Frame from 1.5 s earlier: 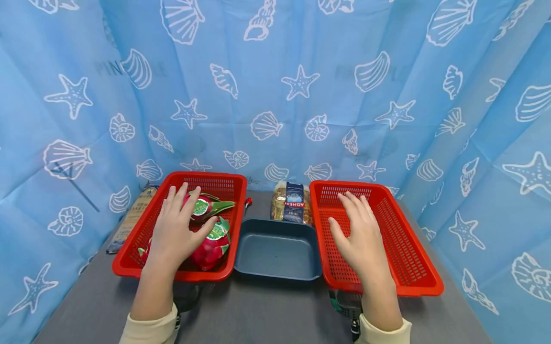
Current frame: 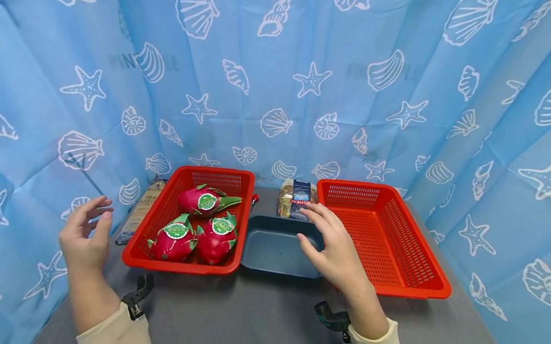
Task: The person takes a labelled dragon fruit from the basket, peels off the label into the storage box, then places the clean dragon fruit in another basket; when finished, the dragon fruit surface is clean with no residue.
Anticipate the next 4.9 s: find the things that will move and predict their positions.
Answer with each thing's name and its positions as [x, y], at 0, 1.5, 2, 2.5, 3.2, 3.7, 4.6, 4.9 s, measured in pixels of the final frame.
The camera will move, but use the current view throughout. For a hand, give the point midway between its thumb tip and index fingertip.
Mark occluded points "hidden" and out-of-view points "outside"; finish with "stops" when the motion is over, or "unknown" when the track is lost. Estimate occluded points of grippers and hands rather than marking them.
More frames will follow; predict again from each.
red dragon fruit: [216, 240] [216, 240] [216, 240] [216, 240] [214, 241] [214, 239] [217, 222] [233, 221]
round green and white label: [222, 226] [222, 226] [222, 226] [222, 226] [217, 230] [215, 228] [225, 210] [244, 209]
left hand: [112, 205] [148, 221] stops
right hand: [303, 224] [248, 222] [235, 219] [234, 223] [228, 224] [232, 222] [242, 210] [262, 213]

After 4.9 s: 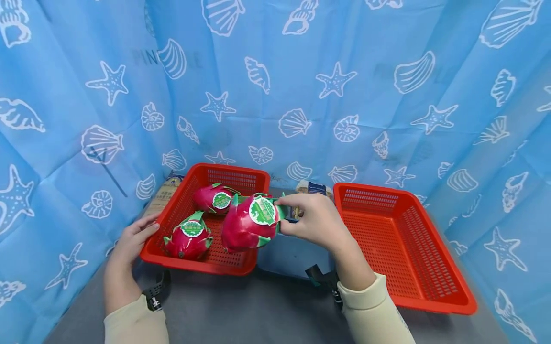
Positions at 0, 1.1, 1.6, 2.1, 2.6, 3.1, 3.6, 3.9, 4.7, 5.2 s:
red dragon fruit: [251, 223] [292, 298] [289, 306] stops
round green and white label: [263, 211] [309, 292] [300, 298] stops
left hand: [165, 218] [165, 219] [165, 219] [163, 218] [159, 202] [202, 227] [248, 262] [265, 277] [292, 298] [292, 297]
right hand: [280, 216] [327, 305] [317, 315] [315, 310] [315, 311] [315, 311] [314, 311] [314, 311] [314, 303] [303, 286]

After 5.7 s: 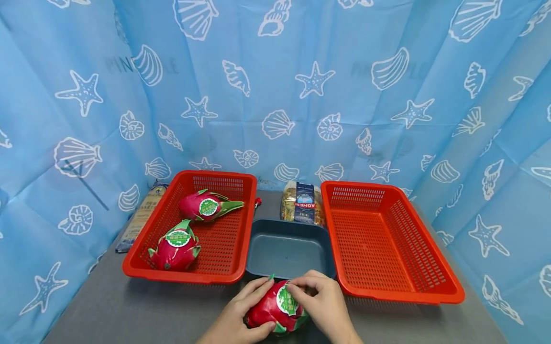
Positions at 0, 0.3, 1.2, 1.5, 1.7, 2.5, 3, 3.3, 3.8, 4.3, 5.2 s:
round green and white label: [287, 300] [286, 291] [268, 235] [263, 228] [259, 235] [255, 243] [255, 257] stops
left hand: [282, 300] [283, 301] [282, 303] [281, 303] [282, 304] [282, 303] [281, 305] [282, 304] [281, 306] [281, 306] [281, 312]
right hand: [292, 287] [295, 280] [282, 230] [275, 224] [271, 230] [268, 239] [266, 252] [265, 247] [269, 235] [274, 244] [373, 224]

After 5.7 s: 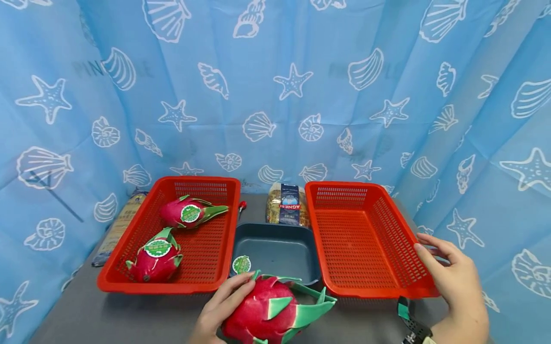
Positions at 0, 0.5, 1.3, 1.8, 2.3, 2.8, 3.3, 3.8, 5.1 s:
red dragon fruit: [268, 311] [286, 259] [359, 243] [365, 262] [364, 270] [363, 269] [356, 268] stops
left hand: [262, 311] [284, 258] [364, 237] [377, 257] [366, 264] [365, 257] [337, 247] [262, 236] [107, 268]
right hand: [422, 241] [431, 261] [433, 266] [433, 266] [433, 265] [429, 260] stops

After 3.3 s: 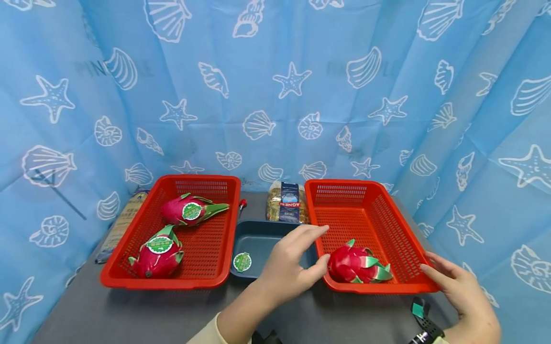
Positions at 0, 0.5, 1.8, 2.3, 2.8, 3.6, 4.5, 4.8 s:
left hand: [335, 243] [261, 231] [110, 264] stops
right hand: [429, 257] [428, 256] [428, 255] [426, 241] [382, 220] [273, 220] [177, 233] [174, 236]

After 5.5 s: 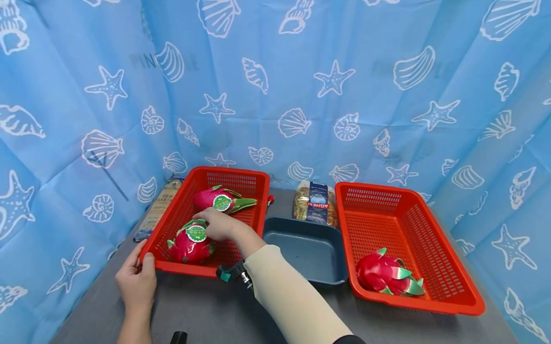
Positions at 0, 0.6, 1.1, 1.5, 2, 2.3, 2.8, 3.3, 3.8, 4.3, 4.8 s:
red dragon fruit: [192, 243] [205, 245] [204, 244] [192, 244] [192, 242] [187, 234] [199, 215] [247, 231] [286, 274] [282, 309] [279, 309]
right hand: [204, 228] [222, 231] [223, 231] [221, 236] [220, 243] [218, 236] [237, 226] [286, 244] [321, 290] [313, 322] [307, 322]

